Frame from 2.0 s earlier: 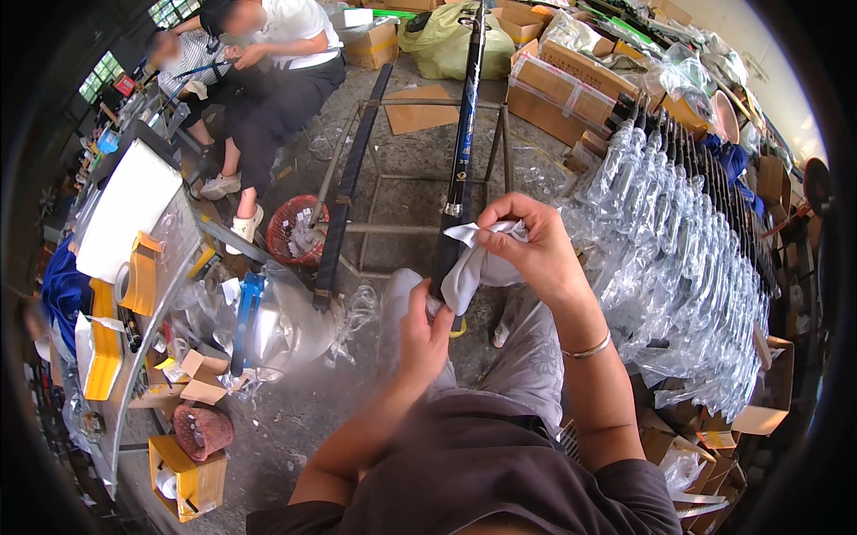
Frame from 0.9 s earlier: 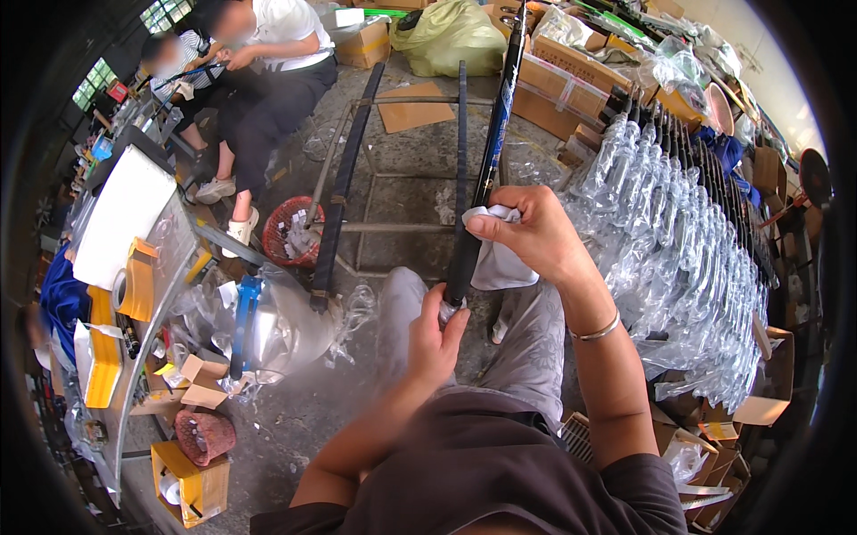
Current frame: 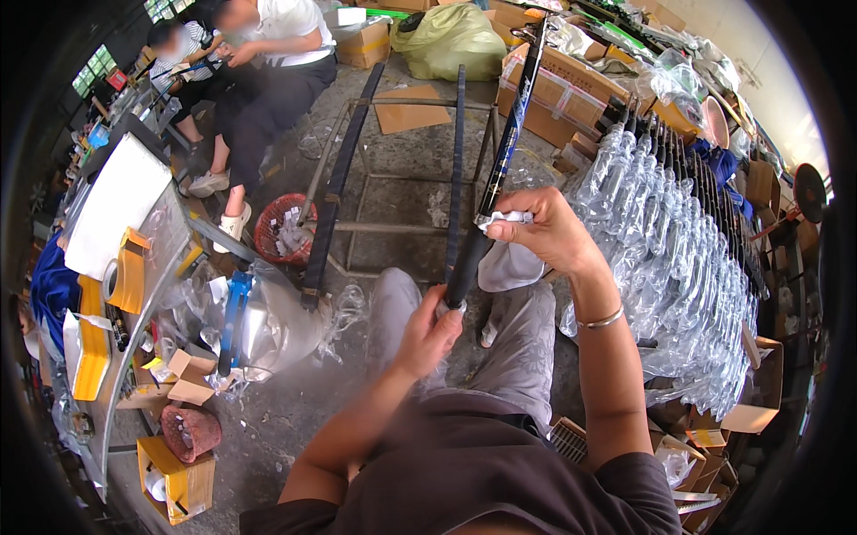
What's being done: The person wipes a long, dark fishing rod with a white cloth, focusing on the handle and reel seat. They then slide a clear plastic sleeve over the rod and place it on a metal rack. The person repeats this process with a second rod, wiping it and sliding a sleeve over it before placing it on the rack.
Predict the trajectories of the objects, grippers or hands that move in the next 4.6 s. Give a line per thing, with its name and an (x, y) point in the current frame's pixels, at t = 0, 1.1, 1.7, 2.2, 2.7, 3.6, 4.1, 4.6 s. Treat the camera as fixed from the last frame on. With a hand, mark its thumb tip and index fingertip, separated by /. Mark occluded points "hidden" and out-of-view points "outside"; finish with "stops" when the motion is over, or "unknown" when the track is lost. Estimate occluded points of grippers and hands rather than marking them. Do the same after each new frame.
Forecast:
black and blue fishing rod: (487, 203) (456, 198) (464, 193) (484, 207) (491, 212) (528, 195) (532, 206) (526, 202)
white cloth: (509, 251) (524, 236) (477, 220) (508, 247) (530, 206) (523, 214) (534, 217) (530, 202)
left hand: (459, 311)/(460, 295) (437, 298)/(447, 286) (444, 301)/(447, 286) (451, 311)/(460, 294) (455, 315)/(463, 300) (481, 314)/(469, 285) (482, 311)/(470, 302) (475, 301)/(461, 295)
right hand: (487, 232)/(493, 224) (544, 237)/(529, 219) (450, 240)/(463, 213) (500, 252)/(493, 222) (518, 205)/(510, 192) (518, 212)/(509, 201) (537, 213)/(521, 197) (537, 196)/(525, 177)

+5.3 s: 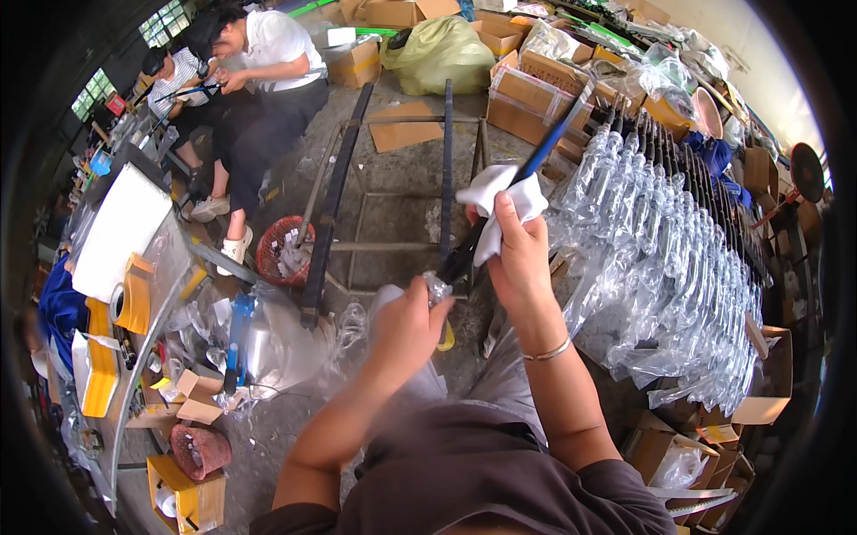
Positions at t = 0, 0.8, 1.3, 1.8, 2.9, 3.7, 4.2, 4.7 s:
black and blue fishing rod: (502, 198) (444, 194) (459, 203) (479, 211) (478, 210) (473, 206) (473, 206) (480, 215)
white cloth: (501, 201) (482, 249) (507, 212) (509, 179) (508, 202) (481, 210) (504, 189) (527, 172)
left hand: (460, 310)/(449, 310) (401, 308)/(428, 326) (428, 305)/(420, 308) (431, 331)/(428, 332) (436, 317)/(411, 317) (427, 331)/(427, 336) (428, 321)/(413, 313) (415, 328)/(398, 322)
right hand: (505, 196)/(488, 187) (479, 267)/(484, 241) (518, 217)/(503, 188) (500, 179)/(494, 161) (489, 194)/(494, 178) (488, 201)/(475, 184) (499, 176)/(496, 163) (521, 161)/(516, 151)

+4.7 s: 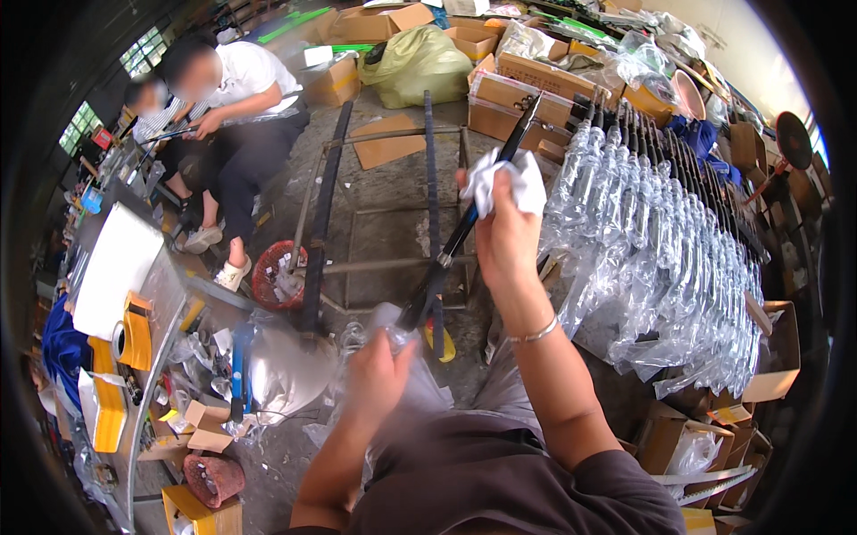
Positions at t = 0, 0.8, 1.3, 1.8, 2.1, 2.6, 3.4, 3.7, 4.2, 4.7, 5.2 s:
black and blue fishing rod: (462, 230) (465, 242) (462, 243) (445, 223) (446, 222) (472, 250) (412, 206) (424, 222) (393, 220) (411, 222) (432, 210)
white cloth: (505, 182) (492, 204) (489, 198) (458, 232) (463, 236) (449, 245) (486, 275) (498, 279) (481, 262) (460, 261) (412, 296)
left hand: (410, 347)/(392, 342) (419, 369)/(413, 368) (427, 357)/(420, 366) (407, 334)/(390, 329) (412, 343)/(398, 342) (409, 374)/(427, 384) (367, 310)/(420, 281) (404, 314)/(422, 305) (393, 307)/(411, 313) (398, 315)/(409, 291) (431, 327)/(415, 304)
right hand: (498, 172)/(493, 161) (503, 194)/(485, 186) (496, 189)/(480, 181) (439, 231)/(436, 218) (438, 247)/(446, 225) (427, 258)/(430, 232) (480, 278)/(485, 268) (490, 282)/(492, 263) (502, 245)/(469, 228) (459, 265)/(453, 243) (429, 299)/(409, 280)

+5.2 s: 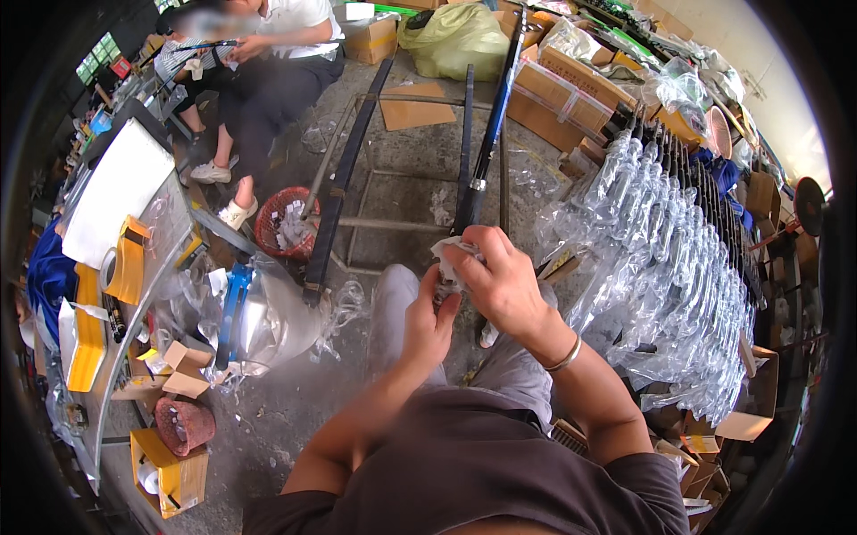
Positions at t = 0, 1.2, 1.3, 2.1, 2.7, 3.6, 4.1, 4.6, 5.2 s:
black and blue fishing rod: (479, 178) (504, 158) (506, 161) (522, 169) (533, 160) (539, 159) (544, 155) (551, 148) (539, 139)
white cloth: (454, 259) (472, 245) (492, 222) (523, 204) (537, 191) (492, 216) (494, 215) (510, 215) (488, 238)
left hand: (455, 296)/(443, 269) (423, 271)/(470, 303) (424, 274)/(471, 306) (436, 278)/(473, 314) (450, 265)/(470, 281) (464, 271)/(449, 242) (467, 278)/(443, 241) (468, 288)/(453, 257) (463, 288)/(457, 247)
right hand: (469, 266)/(457, 242) (484, 258)/(478, 239) (493, 242)/(491, 221) (516, 216)/(529, 185) (519, 217)/(518, 189) (510, 220)/(508, 197) (510, 225)/(510, 201) (520, 221)/(515, 193) (512, 229)/(503, 204)

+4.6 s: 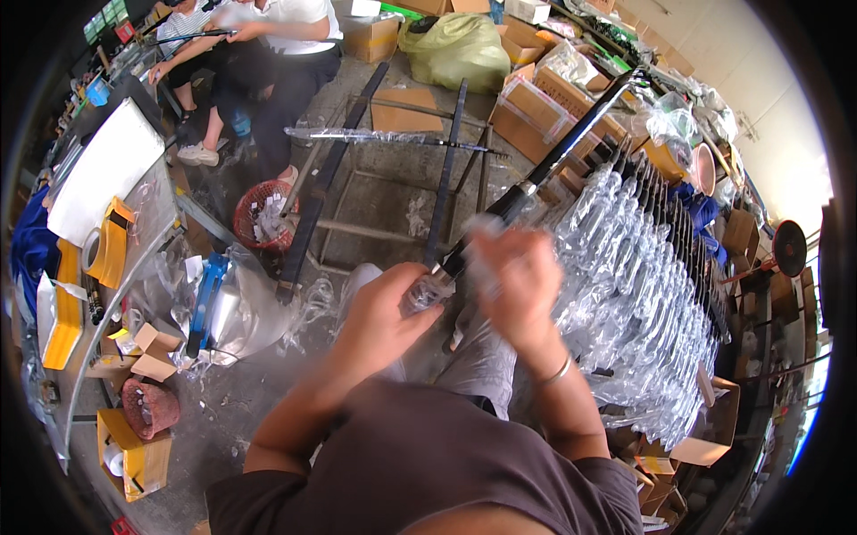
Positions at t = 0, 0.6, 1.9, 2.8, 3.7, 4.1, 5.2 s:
black and blue fishing rod: (530, 186) (520, 177) (527, 189) (527, 202) (518, 221) (518, 221) (504, 202)
white cloth: (482, 247) (459, 267) (508, 248) (489, 255) (505, 248) (459, 282) (441, 310)
left hand: (436, 307)/(425, 278) (431, 308)/(430, 270) (415, 296)/(463, 317) (432, 301)/(451, 295) (425, 332)/(423, 291) (408, 322)/(417, 285) (412, 314)/(428, 299)
right hand: (491, 253)/(489, 229) (483, 259)/(476, 238) (497, 251)/(503, 234) (501, 264)/(493, 245) (489, 271)/(490, 247) (473, 291)/(473, 271) (465, 312)/(458, 292)

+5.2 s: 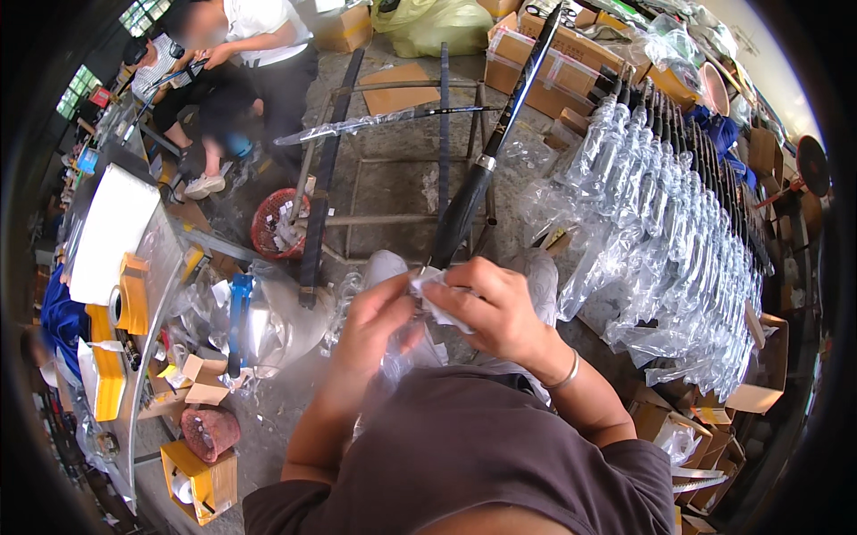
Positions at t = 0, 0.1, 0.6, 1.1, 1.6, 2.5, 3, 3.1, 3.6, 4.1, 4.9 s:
black and blue fishing rod: (487, 160) (480, 158) (496, 171) (487, 161) (486, 164) (451, 133) (455, 131) (444, 128) (456, 116) stops
white cloth: (437, 294) (501, 239) (489, 216) (521, 179) (512, 197) (435, 272) (419, 224) (434, 239) (454, 179) (461, 158) (440, 220)
left hand: (411, 302)/(429, 281) (405, 299)/(428, 287) (423, 299)/(428, 274) (425, 290)/(418, 256) (401, 281)/(395, 248) (393, 272)/(375, 241) (407, 276)/(394, 245) (401, 275)/(394, 246) (414, 266)/(406, 237) (413, 261)/(413, 241) (423, 249)/(409, 221)
right hand: (466, 290)/(448, 272) (499, 256)/(492, 235) (496, 209)/(482, 192) (515, 208)/(515, 170) (508, 225)/(502, 191) (452, 281)/(438, 261) (442, 251)/(428, 222) (457, 265)/(442, 242) (457, 204)/(468, 173) (483, 135)/(454, 123) (442, 229)/(442, 216)

